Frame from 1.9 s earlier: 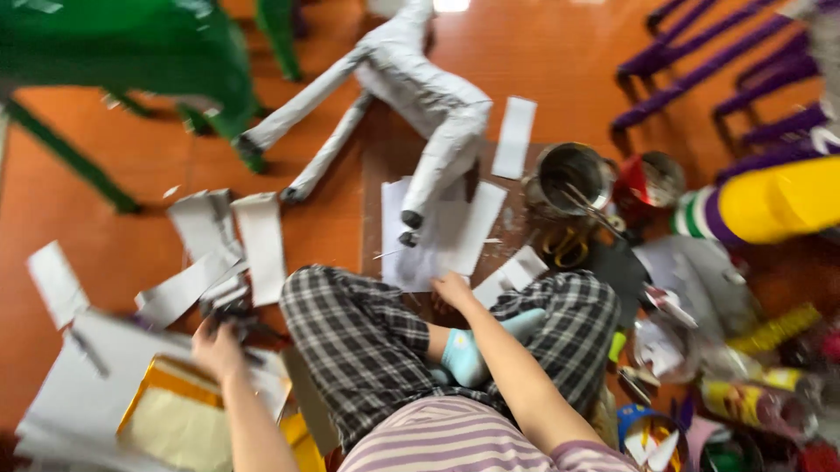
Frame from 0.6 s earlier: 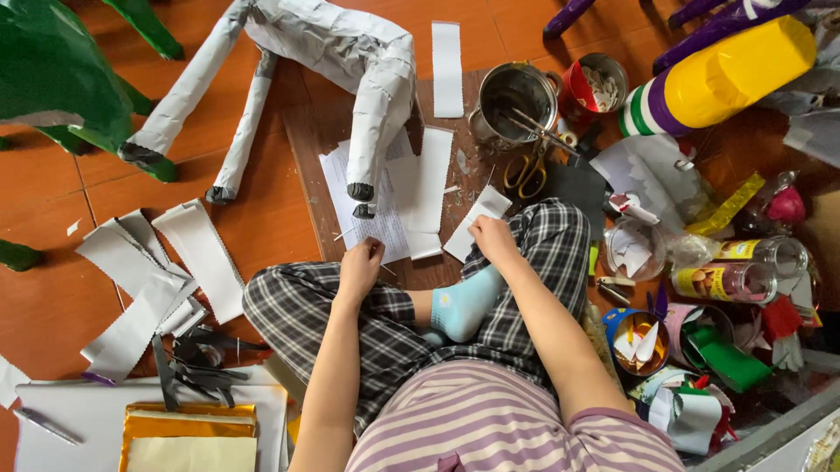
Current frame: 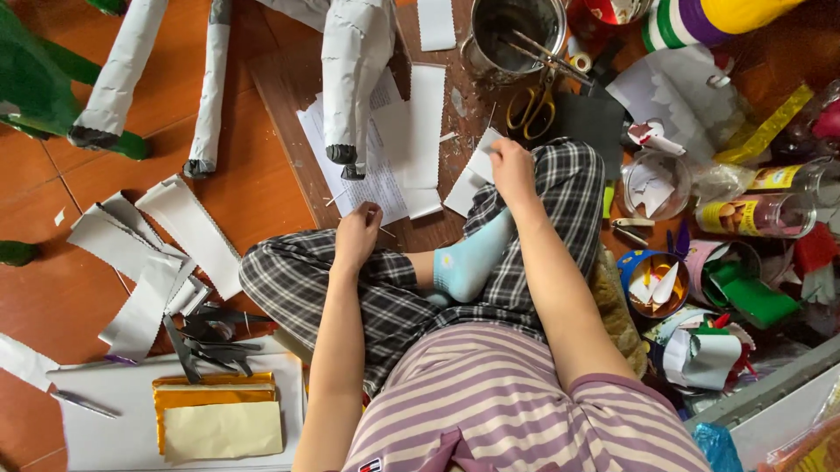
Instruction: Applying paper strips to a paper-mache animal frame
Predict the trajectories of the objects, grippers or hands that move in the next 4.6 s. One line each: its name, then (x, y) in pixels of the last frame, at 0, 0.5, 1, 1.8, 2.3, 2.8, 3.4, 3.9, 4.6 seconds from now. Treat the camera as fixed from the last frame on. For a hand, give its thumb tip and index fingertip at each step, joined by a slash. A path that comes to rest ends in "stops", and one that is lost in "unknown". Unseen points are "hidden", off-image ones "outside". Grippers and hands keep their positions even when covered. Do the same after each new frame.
white paper strip: hidden hidden hidden hidden hidden (465, 156) (410, 205) (408, 203) (555, 131)
small bunch of white paper strips: (486, 155) (491, 150) (486, 156) (487, 151) (487, 151) (461, 159) (410, 184) (406, 177) (411, 172)
left hand: (381, 213)/(379, 212) (383, 215)/(380, 213) (381, 217)/(380, 214) (382, 217)/(381, 214) (382, 217)/(381, 214) (384, 214)/(385, 210) (408, 204)/(408, 196) (403, 196)/(400, 191) (418, 182)/(410, 162)
right hand: (493, 152)/(492, 149) (475, 170)/(479, 151) (485, 154)/(489, 158) (478, 175)/(489, 151) (491, 161)/(491, 148) (493, 148)/(494, 145) (430, 187)/(428, 182) (423, 197)/(435, 202) (571, 141)/(577, 126)

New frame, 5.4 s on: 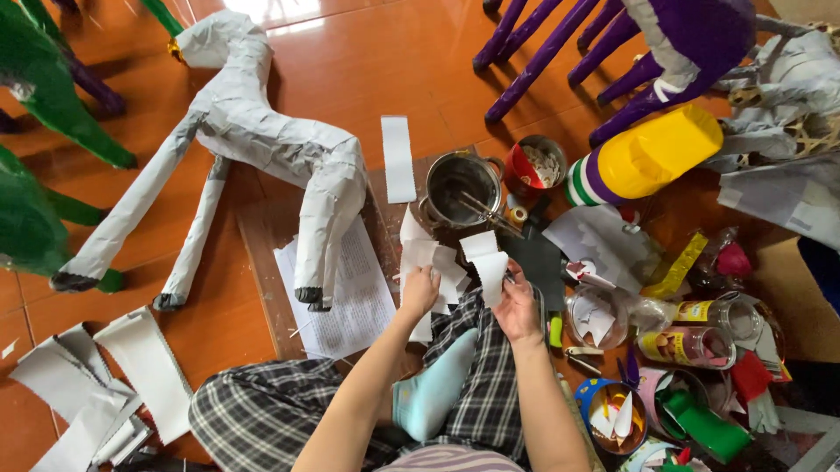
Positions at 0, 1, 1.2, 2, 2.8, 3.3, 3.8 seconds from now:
white paper strip: (487, 266) (374, 288) (367, 286) (367, 289) (365, 290) (370, 287) (363, 289)
small bunch of white paper strips: (423, 258) (431, 273) stops
thin glue applicator stick: (475, 210) (472, 203) (472, 200) (441, 215) (351, 280) (371, 342) (385, 348)
left hand: (440, 275)/(432, 267) (373, 308)/(368, 303) (366, 303)/(365, 302) (367, 307)/(365, 298) (362, 316)/(365, 312) (367, 321)/(363, 317) (356, 304)/(361, 306)
right hand: (503, 278)/(505, 260) (486, 210)/(486, 210) (494, 209)/(490, 203) (458, 239)/(448, 242) (390, 310)/(376, 292) (408, 370)/(396, 355) (418, 380)/(406, 364)

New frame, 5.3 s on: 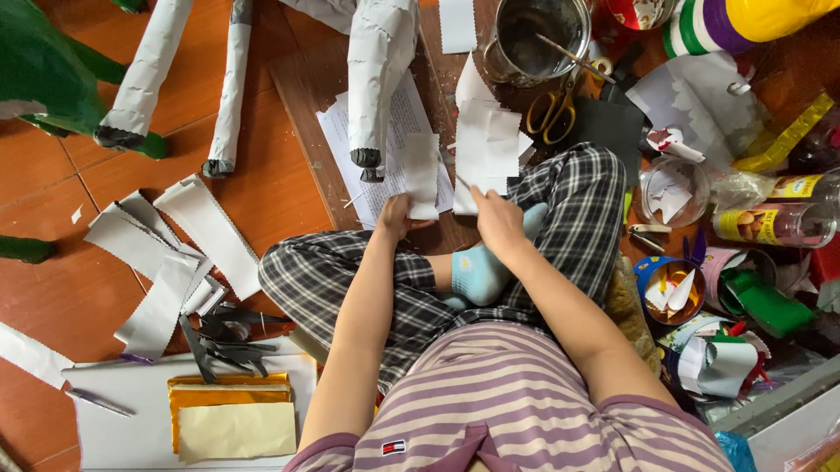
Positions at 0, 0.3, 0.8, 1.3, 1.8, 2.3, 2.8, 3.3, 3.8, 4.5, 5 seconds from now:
white paper-mache animal: (361, 20) (361, 20) (361, 20) (361, 20) (361, 20) (361, 20) (361, 20) (361, 20) outside outside outside
white paper strip: (421, 174) (422, 174) (431, 171) (430, 170) (428, 176) (436, 196) (454, 220) (498, 221) (485, 234) (458, 342) (440, 304)
thin glue applicator stick: (458, 178) (428, 155) (477, 197) (448, 227) (547, 78) (557, 72) stops
left hand: (415, 200)/(415, 196) (414, 199)/(413, 195) (429, 218)/(423, 204) (420, 187)/(419, 191) (423, 185)/(425, 184) (427, 191)/(431, 190) (442, 208)/(451, 207) (421, 144)/(410, 126) (382, 97)/(337, 30) (394, 217)/(343, 164) (412, 215)/(350, 172)
right hand: (483, 208)/(470, 191) (458, 187)/(451, 174) (504, 225)/(493, 214) (480, 253)/(469, 242) (563, 133)/(563, 110) (489, 173)/(476, 162) (465, 241)/(467, 240) (506, 220)/(499, 222) (491, 232)/(482, 230) (463, 336)/(462, 335) (452, 292)/(454, 296)

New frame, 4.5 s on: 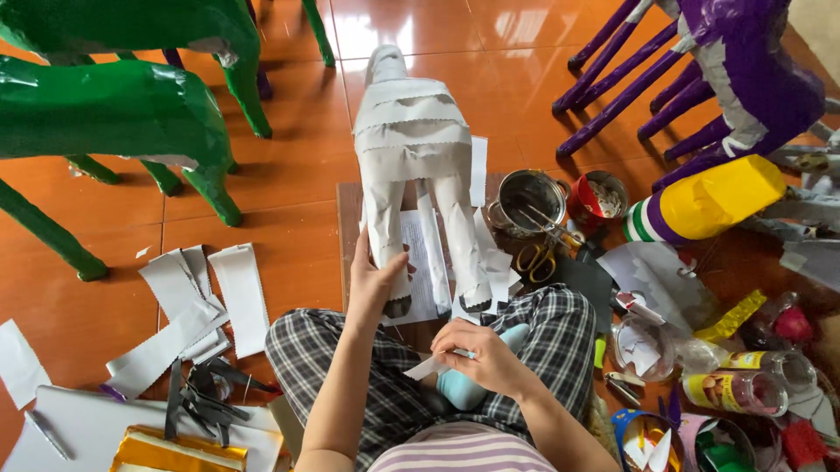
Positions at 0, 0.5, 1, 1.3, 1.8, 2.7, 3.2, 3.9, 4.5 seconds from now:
white paper-mache animal: (409, 131) (423, 141) (415, 141) (416, 137) (424, 131) (424, 134) (426, 145) stops
white paper strip: (430, 364) (423, 323) (427, 196) (427, 194) (435, 192) (433, 197) (437, 205) (437, 213) (438, 194)
left hand: (405, 252)/(379, 220) (416, 264)/(379, 233) (422, 259)/(369, 222) (420, 240)/(377, 191) (417, 168)/(419, 143) (415, 180)/(402, 138) (427, 195)/(367, 143) (432, 190)/(377, 147) (431, 188)/(376, 145)
right hand: (435, 359)/(434, 358) (434, 316)/(435, 319) (441, 149)/(448, 153) (440, 140)/(449, 142) (443, 141)/(467, 126) (452, 180)/(464, 148) (433, 240)/(432, 252) (439, 253)/(445, 249) (445, 220)/(435, 207)

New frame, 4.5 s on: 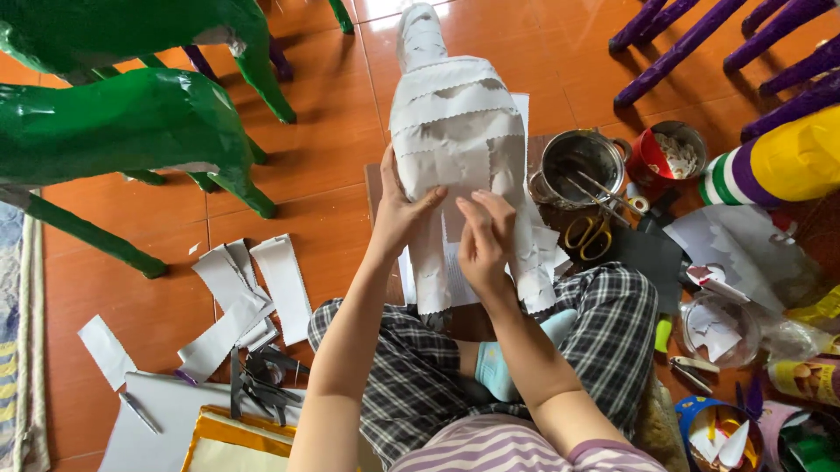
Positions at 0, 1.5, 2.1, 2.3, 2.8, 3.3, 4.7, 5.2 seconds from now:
white paper-mache animal: (454, 118) (444, 106) (426, 97) (421, 97) (428, 103) (418, 105) stops
white paper strip: (462, 184) (444, 154) (431, 141) (426, 139) (434, 147) stops
left hand: (452, 179)/(389, 132) (443, 184)/(407, 156) (412, 167)/(394, 153) (406, 167)/(392, 156) (419, 173)/(386, 149) (428, 170)/(424, 164) (424, 165)/(410, 125) (417, 177)/(390, 114)
right hand: (472, 212)/(459, 200) (440, 170)/(438, 164) (426, 153)/(415, 156) (432, 150)/(420, 141) (448, 159)/(446, 138) (451, 166)/(464, 152) (452, 158)/(442, 116) (456, 146)/(450, 95)

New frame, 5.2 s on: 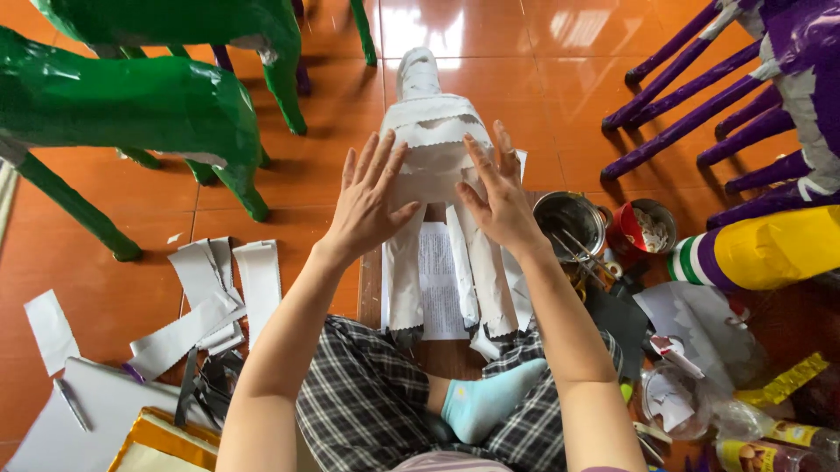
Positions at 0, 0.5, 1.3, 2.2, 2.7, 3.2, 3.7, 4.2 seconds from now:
white paper-mache animal: (433, 142) (439, 139) (440, 138) (444, 137) (453, 142) (409, 130) (389, 141) (359, 176)
white paper strip: (434, 181) (434, 181) (434, 181) (434, 181) (434, 181) (406, 173) (387, 173) (354, 175)
left hand: (418, 207)/(405, 144) (431, 192)/(421, 135) (420, 124)/(421, 97) (403, 125)/(406, 98) (386, 197)/(378, 174) (371, 301)/(358, 233) (305, 291)/(344, 270) (424, 333)/(432, 324)
right hand: (460, 185)/(463, 139) (445, 143)/(451, 111) (468, 119)/(484, 77) (493, 114)/(490, 90) (511, 212)/(510, 185) (440, 280)/(466, 226) (482, 291)/(477, 276) (506, 311)/(506, 316)

